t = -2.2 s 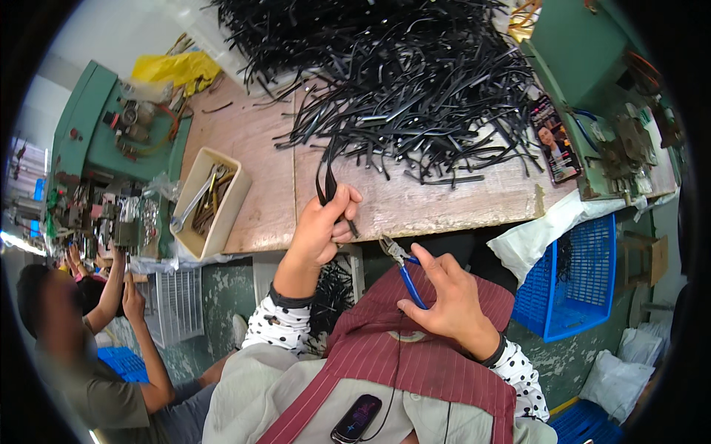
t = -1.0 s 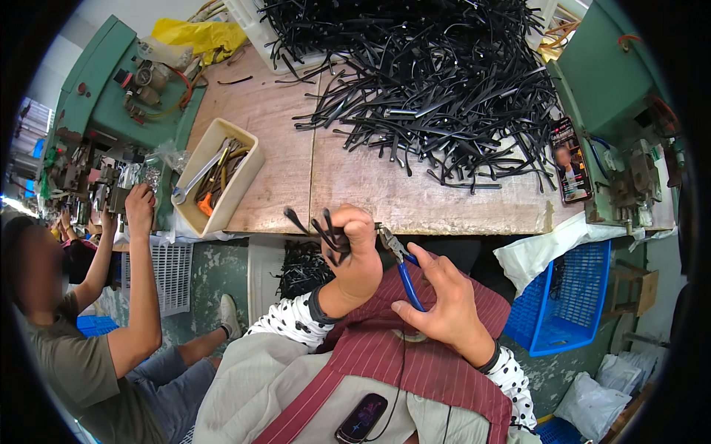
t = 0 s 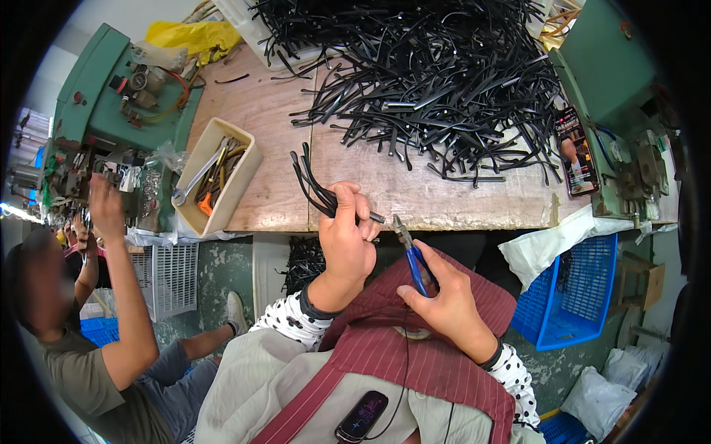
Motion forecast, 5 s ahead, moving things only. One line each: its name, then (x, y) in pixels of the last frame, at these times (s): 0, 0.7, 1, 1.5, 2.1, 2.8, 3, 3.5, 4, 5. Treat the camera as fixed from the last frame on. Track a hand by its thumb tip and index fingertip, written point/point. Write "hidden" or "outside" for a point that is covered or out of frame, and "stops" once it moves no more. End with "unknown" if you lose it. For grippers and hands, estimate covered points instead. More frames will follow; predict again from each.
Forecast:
blue-handled cutting pliers: (412, 253) (415, 256) (423, 254) (399, 255) (399, 254) (418, 252) (429, 262) (451, 260) (473, 258) (439, 242)
bunch of black eyeglass temple arms: (324, 198) (376, 135) (344, 151) (343, 179) (317, 201) (331, 195) hidden hidden hidden (363, 203)
left hand: (338, 185)/(355, 189) (382, 138)/(373, 130) (357, 157)/(353, 150) (346, 171)/(367, 192) (323, 189)/(350, 206) (346, 192)/(365, 202) (365, 209)/(367, 184) (469, 172)/(471, 180) (423, 178)/(426, 178) (367, 210)/(368, 193)
right hand: (400, 291)/(418, 240) (402, 296)/(422, 246) (407, 288)/(427, 245) (409, 292)/(417, 234) (406, 295)/(412, 238) (409, 295)/(424, 243) (424, 292)/(436, 250) (488, 302)/(512, 267) (449, 278)/(461, 235) (409, 257)/(414, 207)

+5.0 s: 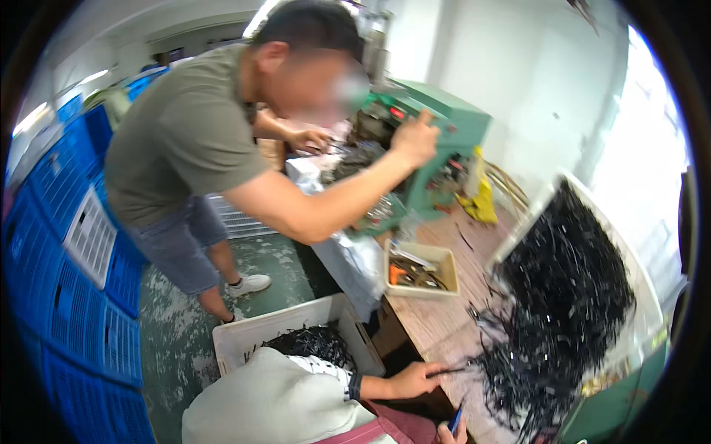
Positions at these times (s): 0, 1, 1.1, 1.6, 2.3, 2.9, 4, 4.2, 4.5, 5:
blue-handled cutting pliers: (457, 420) (442, 422) (441, 423) (440, 422) (441, 418) (444, 410) (445, 396) (445, 396) (441, 398) (443, 414)
bunch of black eyeglass temple arms: (442, 373) (492, 319) (491, 322) (479, 330) (449, 353) (458, 337) (456, 340) (453, 354) (454, 340) (433, 335)
left hand: (443, 377)/(447, 371) (489, 330)/(485, 322) (487, 333)/(484, 326) (484, 345)/(486, 343) (447, 350)/(460, 345) (466, 341)/(458, 352) (465, 342)/(464, 355) (464, 362)/(462, 363) (463, 342)/(457, 358) (440, 343)/(442, 353)
right hand: (440, 414)/(459, 396) (426, 428)/(439, 418) (426, 427)/(439, 418) (426, 426)/(436, 418) (424, 424)/(437, 417) (420, 422)/(453, 407) (426, 417)/(459, 394) (421, 416)/(456, 393) (420, 415)/(451, 395) (424, 419)/(448, 410)

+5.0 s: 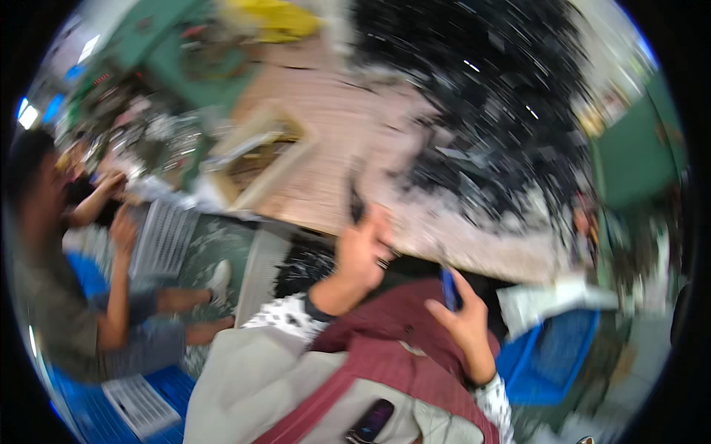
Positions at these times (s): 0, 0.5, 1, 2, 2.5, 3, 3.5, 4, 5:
blue-handled cutting pliers: (448, 283) (456, 253) (488, 311) (440, 278) (454, 267) (429, 273) (413, 266) (411, 269) (439, 275)
bunch of black eyeglass temple arms: (357, 204) (367, 215) (361, 202) (352, 179) (351, 184) (349, 189) (380, 204) (350, 219) (414, 185)
left hand: (373, 208)/(387, 215) (382, 221)/(392, 216) (455, 212)/(454, 218) (361, 187)/(353, 182) (406, 149)/(405, 150) (362, 185)/(376, 194) (385, 190)/(397, 218) (355, 212)/(375, 226) (406, 192)/(411, 177)
right hand: (428, 305)/(451, 271) (438, 282)/(449, 249) (473, 326)/(496, 300) (428, 300)/(439, 270) (438, 289)/(450, 258) (418, 307)/(437, 264) (419, 295)/(429, 249) (410, 305)/(424, 255) (421, 303)/(443, 268)

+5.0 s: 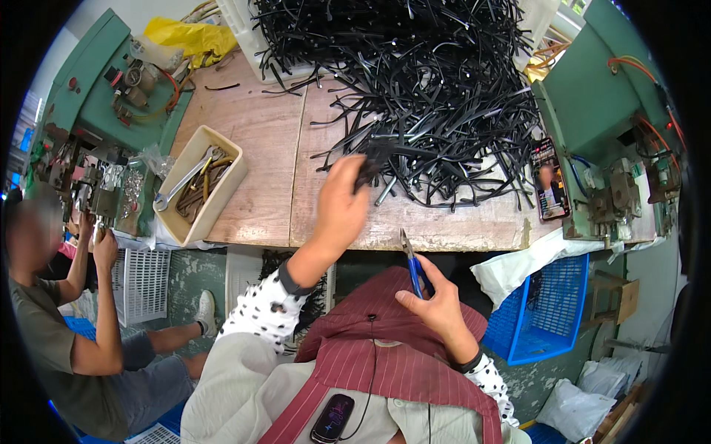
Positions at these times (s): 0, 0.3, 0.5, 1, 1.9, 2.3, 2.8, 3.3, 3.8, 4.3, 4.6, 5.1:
blue-handled cutting pliers: (412, 263) (421, 270) (424, 269) (404, 269) (372, 281) (367, 283) (377, 281) (377, 282) (391, 279) (406, 282) (412, 273) (374, 277)
bunch of black eyeglass temple arms: (369, 168) (415, 138) (399, 131) (326, 188) (311, 210) (294, 266) (291, 237) (297, 240) (326, 177) (393, 134) (341, 154) (316, 204)
left hand: (361, 176)/(365, 159) (419, 140)/(403, 137) (402, 143)/(386, 137) (332, 196)/(326, 187) (306, 197)/(326, 219) (312, 270)/(322, 251) (295, 228)/(319, 230) (309, 231)/(327, 234) (351, 178)/(344, 178) (392, 162)/(403, 153) (347, 164)/(344, 155) (316, 190)/(332, 214)
right hand: (395, 296)/(416, 255) (403, 295)/(421, 258) (406, 295)/(422, 258) (391, 295)/(405, 260) (384, 316)/(385, 263) (367, 327)/(379, 269) (374, 328)/(387, 271) (376, 325)/(383, 273) (384, 318)/(397, 272) (392, 320)/(409, 274) (400, 301)/(409, 269) (382, 310)/(389, 257)

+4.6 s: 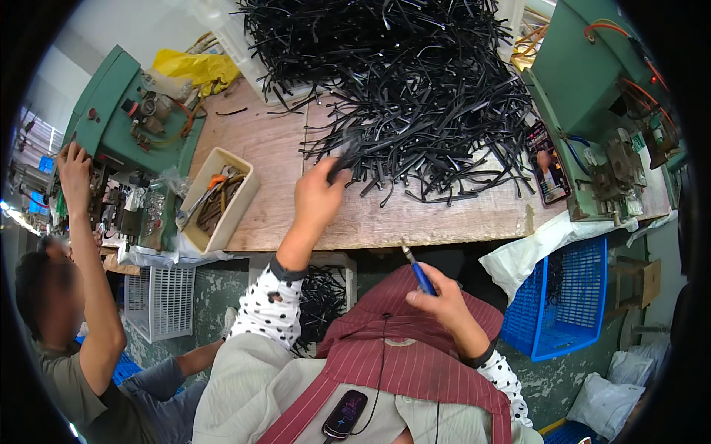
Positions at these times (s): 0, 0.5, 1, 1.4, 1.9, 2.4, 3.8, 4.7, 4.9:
blue-handled cutting pliers: (418, 270) (376, 273) (375, 277) (381, 271) (383, 272) (412, 260) (418, 265) (369, 316) (369, 324)
bunch of black eyeglass temple arms: (340, 164) (316, 209) (324, 212) (301, 238) (306, 222) (358, 169) (307, 196) (287, 253) (262, 295)
left hand: (346, 172)/(343, 165) (316, 196)/(331, 216) (324, 200)/(337, 226) (311, 238)/(331, 234) (309, 209)/(332, 220) (360, 180)/(356, 168) (318, 186)/(332, 192) (291, 244)/(313, 272) (265, 294)/(300, 293)
right hand: (407, 297)/(415, 267) (388, 305)/(387, 251) (393, 306)/(387, 253) (383, 314)/(385, 256) (382, 311)/(387, 260) (404, 286)/(404, 263) (408, 286)/(410, 265) (387, 345)/(383, 302) (376, 358)/(381, 313)

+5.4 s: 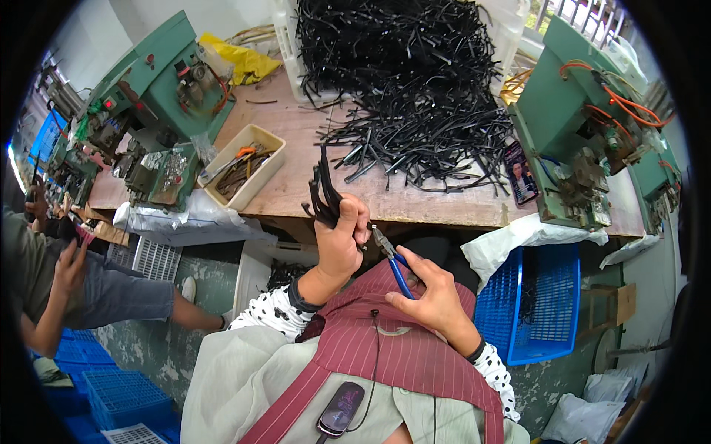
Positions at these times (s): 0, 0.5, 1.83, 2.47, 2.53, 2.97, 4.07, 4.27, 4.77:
blue-handled cutting pliers: (393, 258) (404, 241) (419, 216) (408, 214) (409, 215) (411, 211) (428, 223) (427, 224) (428, 218)
bunch of black eyeglass temple arms: (329, 206) (347, 186) (367, 152) (382, 153) (384, 152) (369, 157) (313, 148) (316, 144) (375, 159)
left hand: (345, 200)/(360, 213) (351, 174)/(364, 189) (372, 150)/(381, 163) (375, 135)/(389, 156) (372, 135)/(388, 156) (376, 163)/(382, 166) (305, 156)/(306, 148) (304, 157)/(304, 149) (384, 158)/(391, 171)
right hand: (388, 297)/(401, 245) (409, 271)/(395, 246) (413, 249)/(428, 206) (421, 245)/(424, 192) (421, 246)/(424, 193) (408, 247)/(418, 200) (418, 248)/(430, 220) (418, 251)/(432, 222) (422, 252)/(438, 208)

